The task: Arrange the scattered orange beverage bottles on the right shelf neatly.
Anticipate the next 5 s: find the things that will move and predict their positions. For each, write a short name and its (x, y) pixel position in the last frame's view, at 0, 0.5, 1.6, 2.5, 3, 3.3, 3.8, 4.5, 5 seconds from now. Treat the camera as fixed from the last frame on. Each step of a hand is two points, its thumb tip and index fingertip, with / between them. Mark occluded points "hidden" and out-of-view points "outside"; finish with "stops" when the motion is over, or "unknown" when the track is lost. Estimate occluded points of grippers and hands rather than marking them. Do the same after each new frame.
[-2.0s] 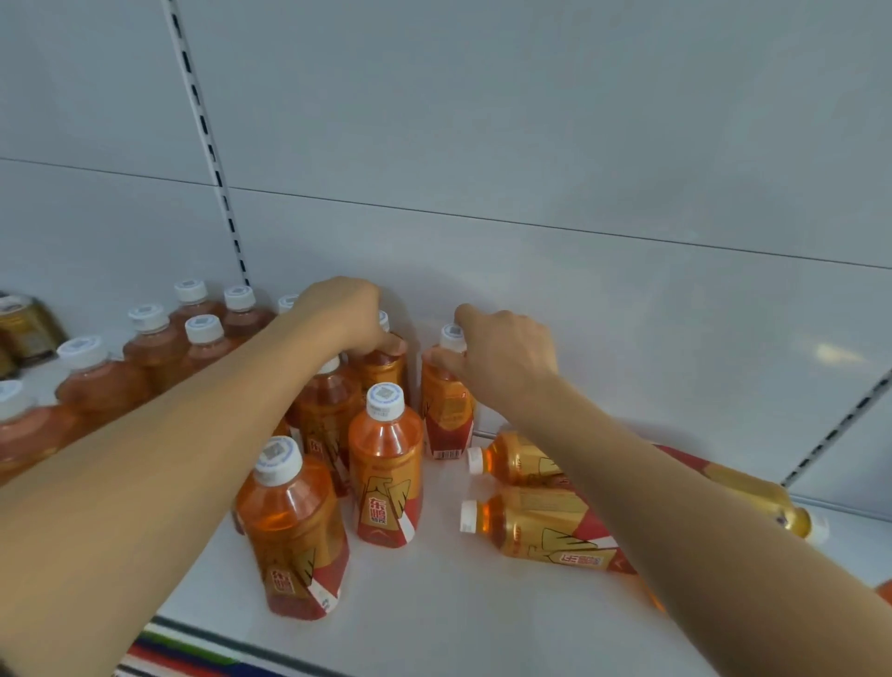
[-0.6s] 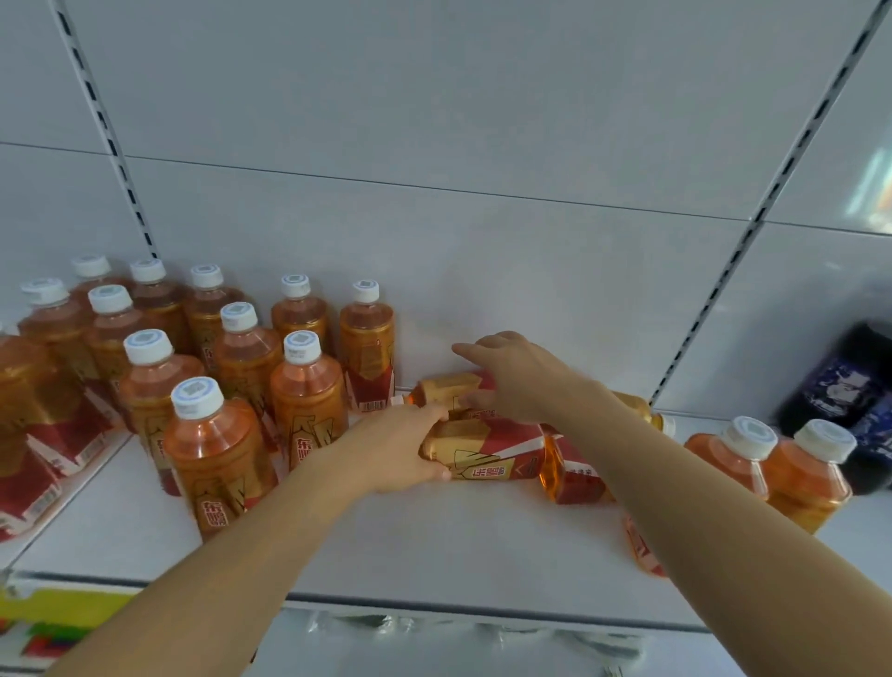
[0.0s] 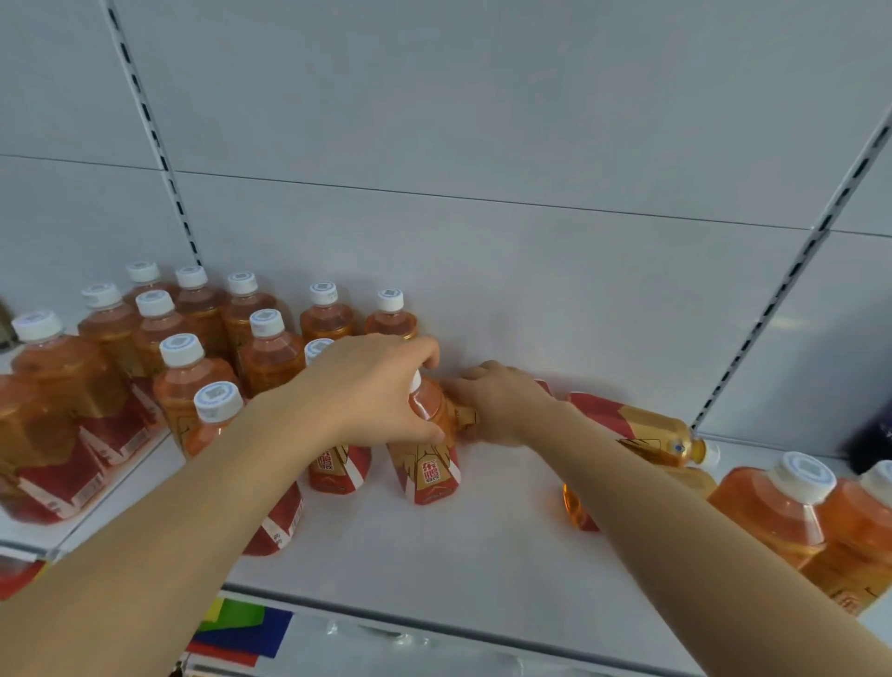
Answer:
orange drink bottle with white cap: (424, 447) (410, 440) (397, 424) stops
orange drink bottle with white cap: (474, 412) (469, 386) (443, 380) stops
orange drink bottle with white cap: (613, 500) (613, 500) (636, 492) (546, 435) (531, 426) (537, 418) (539, 416) (534, 448) (534, 448)
orange drink bottle with white cap: (641, 430) (641, 430) (641, 430) (641, 430) (629, 425) (617, 397) (595, 397) (604, 364) (604, 364)
left hand: (446, 432)/(436, 366) (446, 423)/(437, 344) (640, 506)/(625, 442) (549, 473)/(540, 403) (539, 468)/(519, 403) (545, 458)/(521, 388) (542, 455)/(506, 385) (325, 504)/(325, 420) (172, 342)/(186, 295)
right hand: (460, 445)/(449, 398) (459, 378)/(482, 339) (671, 385)/(684, 323) (660, 436)/(640, 398) (668, 456)/(638, 409) (623, 390)/(602, 347) (591, 392)/(560, 307) (373, 436)/(383, 332) (295, 334)/(306, 266)

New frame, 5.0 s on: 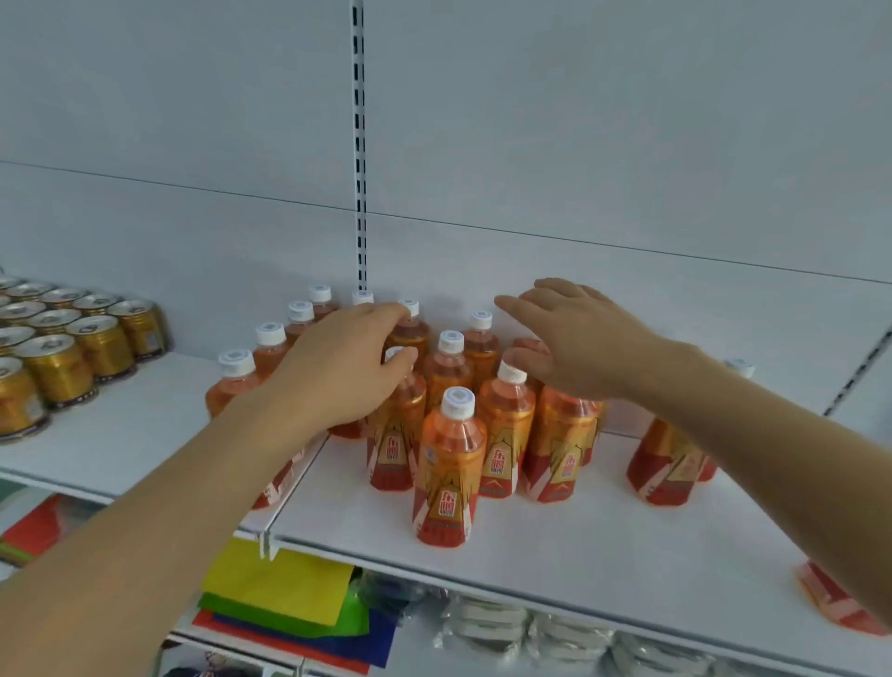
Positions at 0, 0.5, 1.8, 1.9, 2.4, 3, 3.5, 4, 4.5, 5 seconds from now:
orange drink bottle with white cap: (479, 356) (479, 356) (448, 359) (447, 360) (446, 364) (445, 363) (445, 345) stops
orange drink bottle with white cap: (447, 374) (447, 374) (400, 353) (399, 353) (392, 357) (390, 361) (395, 348) stops
orange drink bottle with white cap: (394, 426) (394, 426) (394, 426) (394, 426) (394, 426) (394, 426) (391, 414) (323, 420) (304, 402) (301, 398)
orange drink bottle with white cap: (449, 472) (449, 472) (449, 472) (449, 472) (449, 472) (449, 472) (449, 472) (421, 456) (382, 420) (377, 419)
left hand: (415, 350)/(410, 314) (466, 344)/(448, 332) (426, 333)/(391, 325) (420, 334)/(386, 322) (411, 354)/(388, 339) (410, 355)/(395, 339) (420, 382)/(400, 373) (363, 391)/(356, 372) (348, 373)/(334, 356) (352, 371)/(354, 349)
right hand: (506, 349)/(499, 295) (479, 323)/(470, 292) (453, 322)/(442, 306) (454, 321)/(442, 305) (447, 357)/(442, 310) (448, 350)/(440, 294) (431, 376)/(441, 366) (413, 420)/(411, 388) (377, 378)/(384, 352) (378, 376)/(388, 338)

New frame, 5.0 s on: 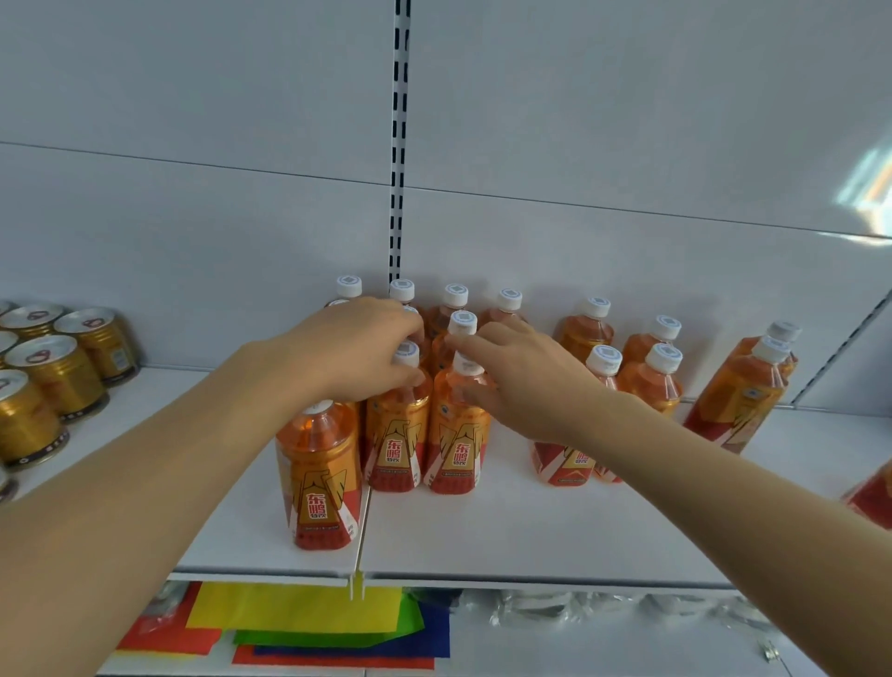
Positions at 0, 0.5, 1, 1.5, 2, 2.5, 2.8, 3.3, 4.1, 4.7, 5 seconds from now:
orange drink bottle with white cap: (583, 335) (583, 335) (583, 335) (583, 335) (583, 335) (583, 335) (583, 335) (583, 335) (592, 367) (580, 386) (540, 391)
orange drink bottle with white cap: (397, 426) (406, 367) stops
orange drink bottle with white cap: (569, 447) (569, 447) (544, 424) (525, 469) (400, 481) (398, 480) (397, 481) (398, 510) stops
orange drink bottle with white cap: (457, 429) (458, 385) stops
orange drink bottle with white cap: (641, 405) (641, 405) (650, 424) (624, 461) (473, 487) (465, 481) (464, 479) (469, 487) stops
orange drink bottle with white cap: (645, 348) (645, 348) (645, 348) (645, 348) (645, 348) (645, 348) (645, 348) (645, 348) (640, 383) (624, 385) (566, 374)
left hand: (427, 381)/(416, 353) (585, 373)/(571, 331) (605, 374)/(601, 348) (571, 409)/(568, 380) (420, 423)/(415, 393) (421, 502)/(419, 386) (417, 497)/(414, 391) (567, 391)/(542, 328) (592, 322)/(582, 315) (577, 345)/(553, 339) (535, 348)/(512, 338)
right hand: (458, 383)/(452, 336) (637, 366)/(630, 319) (639, 421)/(629, 343) (614, 458)/(605, 367) (464, 481)/(473, 380) (465, 510)/(485, 385) (461, 510)/(481, 386) (604, 420)/(628, 348) (636, 374)/(629, 314) (610, 375)/(600, 308) (555, 360)/(548, 298)

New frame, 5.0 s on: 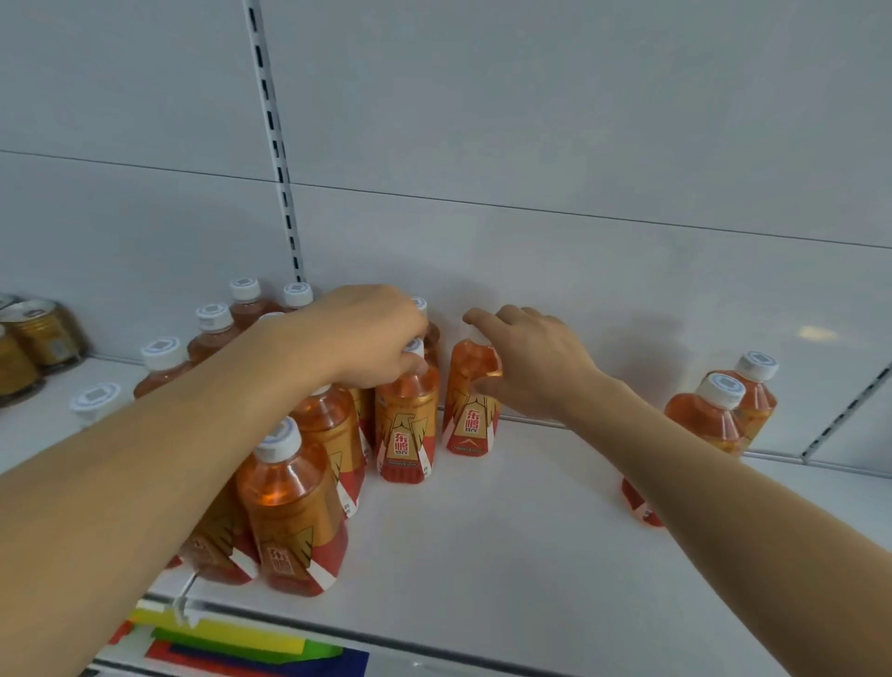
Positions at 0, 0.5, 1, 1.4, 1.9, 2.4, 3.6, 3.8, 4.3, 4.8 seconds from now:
orange drink bottle with white cap: (406, 419) (402, 407) (399, 408) (413, 365) stops
orange drink bottle with white cap: (472, 398) (463, 382) (464, 384) (473, 331) stops
orange drink bottle with white cap: (686, 440) (686, 440) (686, 440) (686, 440) (694, 466) (633, 491) (387, 472) (387, 472) (383, 474) (394, 456)
orange drink bottle with white cap: (746, 401) (746, 401) (746, 401) (746, 401) (735, 431) (694, 456) (457, 427) (457, 426) (456, 422) (464, 394)
left hand: (428, 367)/(398, 353) (420, 359)/(397, 342) (427, 358)/(415, 338) (569, 352)/(562, 318) (735, 464)/(736, 377) (646, 468)/(662, 377) (391, 447)/(403, 364) (391, 449)/(397, 369) (394, 447)/(419, 344) (407, 444)/(430, 340)
right hand: (467, 381)/(466, 310) (462, 368)/(462, 302) (461, 374)/(470, 294) (631, 332)/(640, 280) (738, 437)/(714, 348) (693, 445)/(670, 367) (460, 425)/(474, 337) (460, 427)/(474, 340) (458, 447)/(481, 338) (460, 454)/(491, 334)

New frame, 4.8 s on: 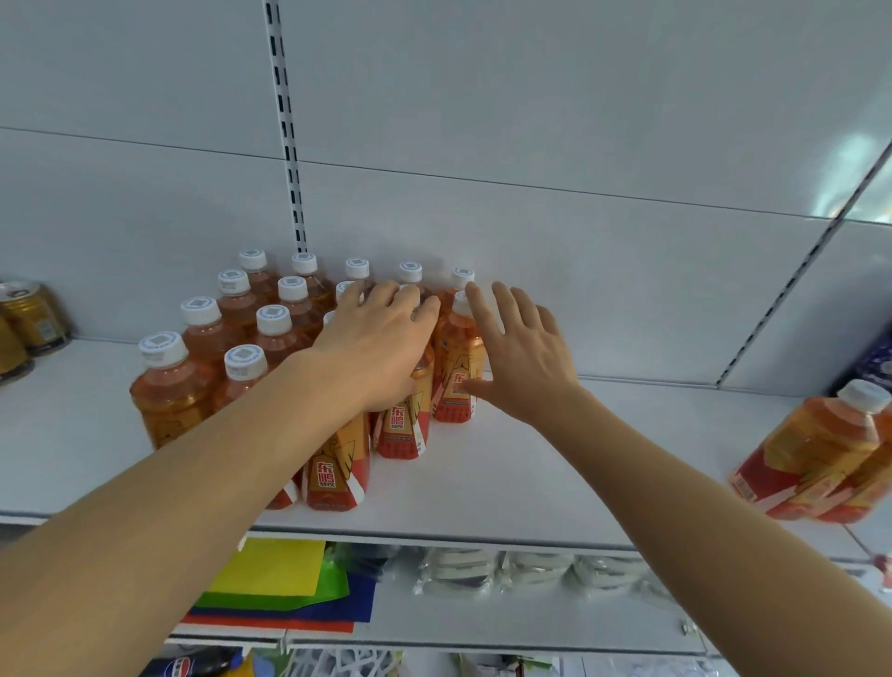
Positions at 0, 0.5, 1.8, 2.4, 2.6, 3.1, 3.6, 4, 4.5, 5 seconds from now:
orange drink bottle with white cap: (808, 454) (808, 454) (659, 457) (429, 449) (410, 442) (406, 443) (404, 445) stops
orange drink bottle with white cap: (864, 482) (864, 482) (770, 458) (500, 432) (479, 417) (470, 400) (467, 397) (465, 373) stops
left hand: (419, 380)/(433, 293) (599, 400)/(594, 321) (677, 452)/(676, 365) (445, 459)/(437, 356) (417, 454)/(408, 354) (418, 452)/(413, 346) (418, 451)/(410, 344) (469, 387)/(438, 311) (484, 315)/(471, 292) (495, 311)/(481, 283)
right hand: (458, 391)/(480, 288) (640, 397)/(658, 335) (701, 455)/(717, 368) (489, 431)/(501, 342) (474, 417)/(489, 330) (459, 404)/(475, 318) (459, 418)/(492, 328) (465, 420)/(507, 340) (474, 444)/(482, 356) (474, 444)/(471, 337)

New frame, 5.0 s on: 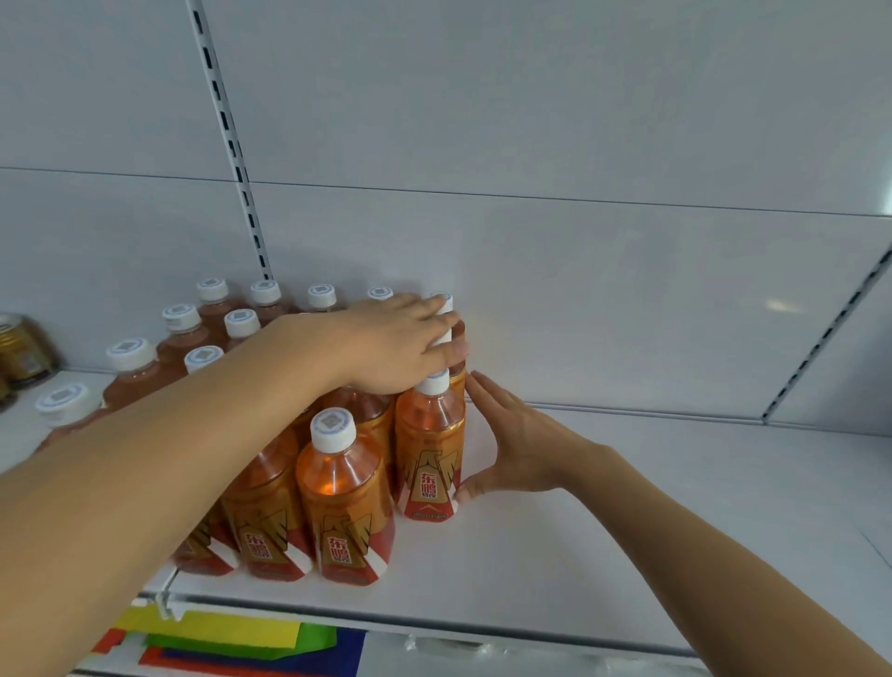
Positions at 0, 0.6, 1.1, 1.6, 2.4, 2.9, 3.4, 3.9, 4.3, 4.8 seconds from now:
left hand: (467, 346)/(460, 309) (447, 316)/(445, 289) (288, 432)/(297, 378) (263, 523)/(280, 390) (178, 504)/(184, 346) (142, 490)/(122, 321) (92, 484)/(82, 320) (84, 475)/(144, 365) (89, 381)/(143, 339) (114, 386)/(185, 343)
right hand: (449, 499)/(452, 369) (453, 491)/(459, 360) (356, 487)/(383, 363) (358, 547)/(359, 403) (267, 526)/(290, 374) (225, 516)/(257, 380) (102, 499)/(182, 364) (58, 390)/(154, 333) (69, 373)/(165, 307) (75, 373)/(164, 311)

